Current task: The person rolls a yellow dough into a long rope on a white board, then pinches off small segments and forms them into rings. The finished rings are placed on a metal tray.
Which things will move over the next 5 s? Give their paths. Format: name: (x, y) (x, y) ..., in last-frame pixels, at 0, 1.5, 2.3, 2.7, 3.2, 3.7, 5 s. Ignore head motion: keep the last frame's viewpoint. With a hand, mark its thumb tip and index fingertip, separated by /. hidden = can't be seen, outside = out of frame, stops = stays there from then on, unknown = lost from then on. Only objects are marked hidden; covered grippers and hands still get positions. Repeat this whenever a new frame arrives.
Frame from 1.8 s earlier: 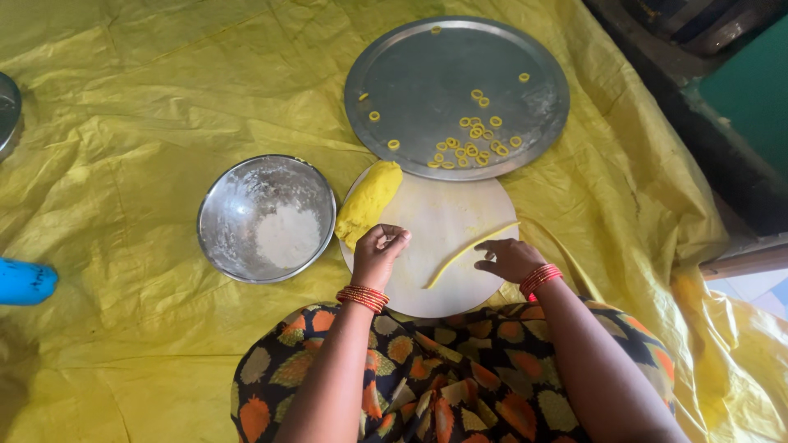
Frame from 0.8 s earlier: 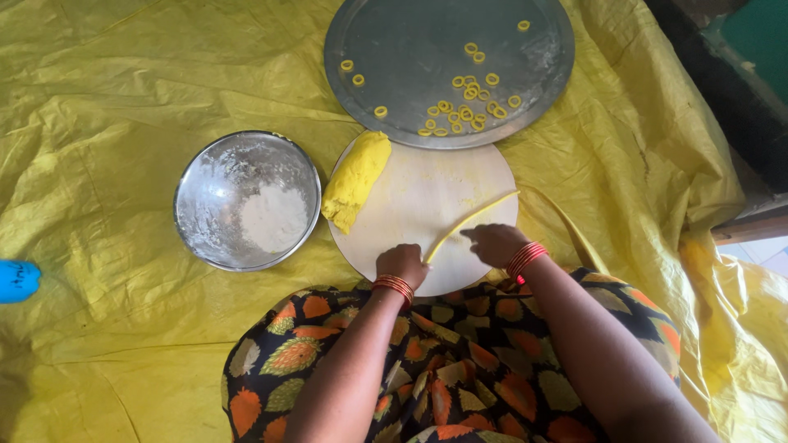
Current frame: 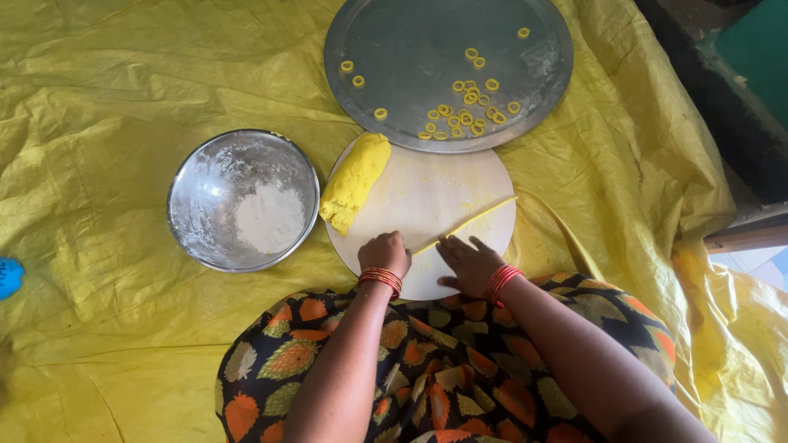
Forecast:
yellow dough rope: (463, 224) (466, 228) (463, 232) (466, 240) (467, 232) (466, 245) (468, 233)
right hand: (437, 283)/(439, 244) (418, 309)/(418, 259) (409, 315)/(409, 265) (431, 321)/(433, 267) (425, 306)/(427, 256) (448, 312)/(451, 263) (523, 204)/(518, 200)

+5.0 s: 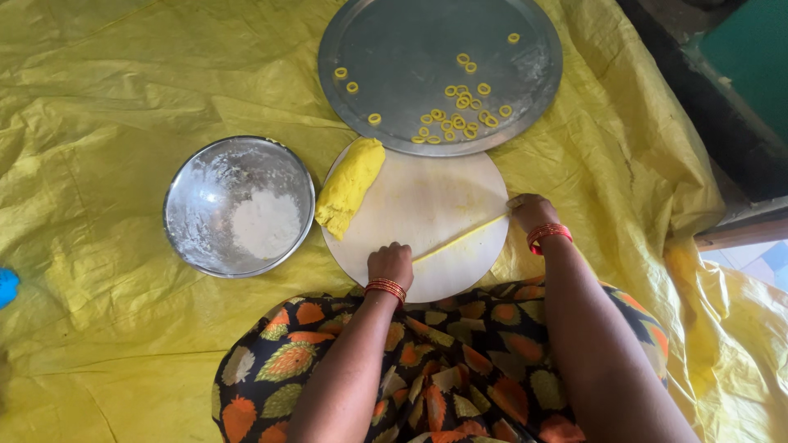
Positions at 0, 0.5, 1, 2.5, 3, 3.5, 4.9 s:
right hand: (513, 208)/(508, 204) (503, 193)/(505, 179) (461, 286)/(463, 244) (446, 281)/(454, 236) (445, 282)/(454, 237) (430, 281)/(439, 233) (444, 262)/(449, 236)

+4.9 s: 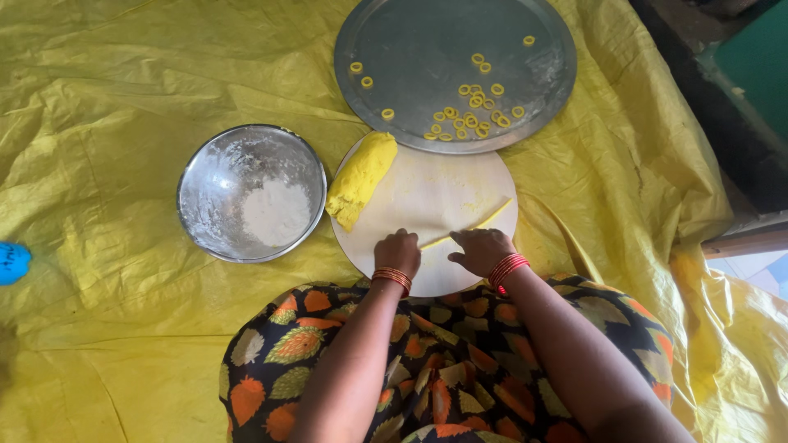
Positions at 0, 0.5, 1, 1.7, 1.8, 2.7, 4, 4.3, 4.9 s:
left hand: (411, 245)/(411, 248) (420, 245)/(417, 243) (424, 244)/(423, 245) (425, 238)/(422, 254) (427, 238)/(423, 251) (431, 249)/(430, 247) stops
right hand: (449, 257)/(455, 232) (449, 260)/(456, 243) (421, 268)/(428, 267) (431, 260)/(438, 259) (432, 260)/(439, 259) (446, 250)/(444, 244) (441, 245)/(440, 243) (440, 245)/(440, 238) (439, 247)/(445, 243)

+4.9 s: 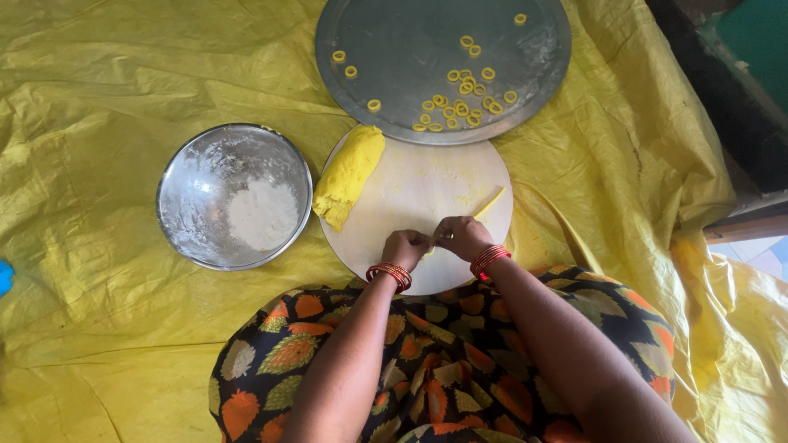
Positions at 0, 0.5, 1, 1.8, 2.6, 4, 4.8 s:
yellow dough rope: (477, 215) (478, 216) (477, 215) (476, 215) (457, 228) stops
yellow dough ring: hidden hidden hidden (420, 231) (426, 217) (431, 218) (434, 218)
left hand: (431, 244)/(429, 244) (434, 248)/(426, 247) (433, 244)/(426, 247) (420, 222)/(420, 224) (417, 213)/(425, 214) (418, 211)/(423, 208) (425, 217)/(427, 217)
right hand: (434, 243)/(440, 239) (438, 240)/(439, 240) (436, 246)/(437, 238) (440, 237)/(437, 233) (434, 229)/(429, 207) (439, 220)/(435, 204) (439, 221)/(437, 205)

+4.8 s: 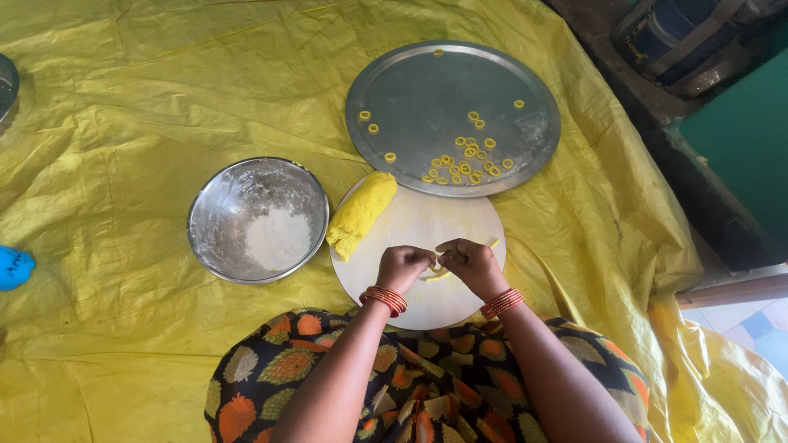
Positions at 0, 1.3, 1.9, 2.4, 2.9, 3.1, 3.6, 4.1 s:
yellow dough ring: (437, 261) (435, 261) (443, 259) (450, 191) hidden hidden hidden hidden
left hand: (429, 259)/(430, 260) (427, 260)/(431, 255) (428, 253)/(426, 250) (427, 261)/(422, 259) (421, 274)/(411, 268) (417, 281)/(409, 271) (407, 283)/(403, 273) (414, 278)/(412, 278)
right hand: (442, 263)/(441, 248) (443, 264)/(439, 251) (446, 261)/(446, 253) (481, 215)/(486, 203) (448, 276)/(448, 271) (437, 287)/(435, 277) (434, 274)/(431, 270) (439, 279)/(441, 273)

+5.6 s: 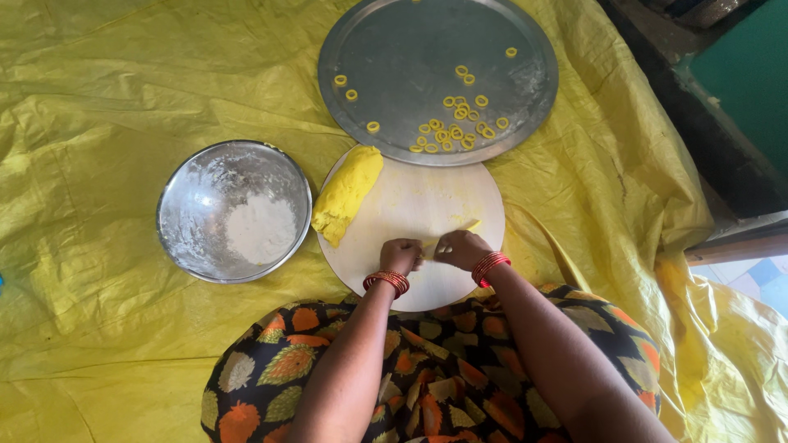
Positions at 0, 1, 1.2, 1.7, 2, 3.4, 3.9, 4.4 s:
yellow dough rope: (453, 236) (454, 234) (455, 235) (454, 235) (443, 240) (442, 239) (455, 252) (455, 252)
left hand: (420, 246)/(423, 248) (429, 248)/(428, 251) (431, 249)/(429, 251) (430, 250)/(428, 253) (427, 252)/(425, 251) (416, 234)/(416, 230) (411, 236)/(414, 232) (417, 240)/(420, 240)
right hand: (434, 257)/(441, 253) (436, 249)/(438, 244) (434, 249)/(437, 244) (434, 248)/(438, 246) (440, 244)/(438, 239) (432, 253)/(430, 240) (431, 257)/(428, 230) (434, 248)/(435, 238)

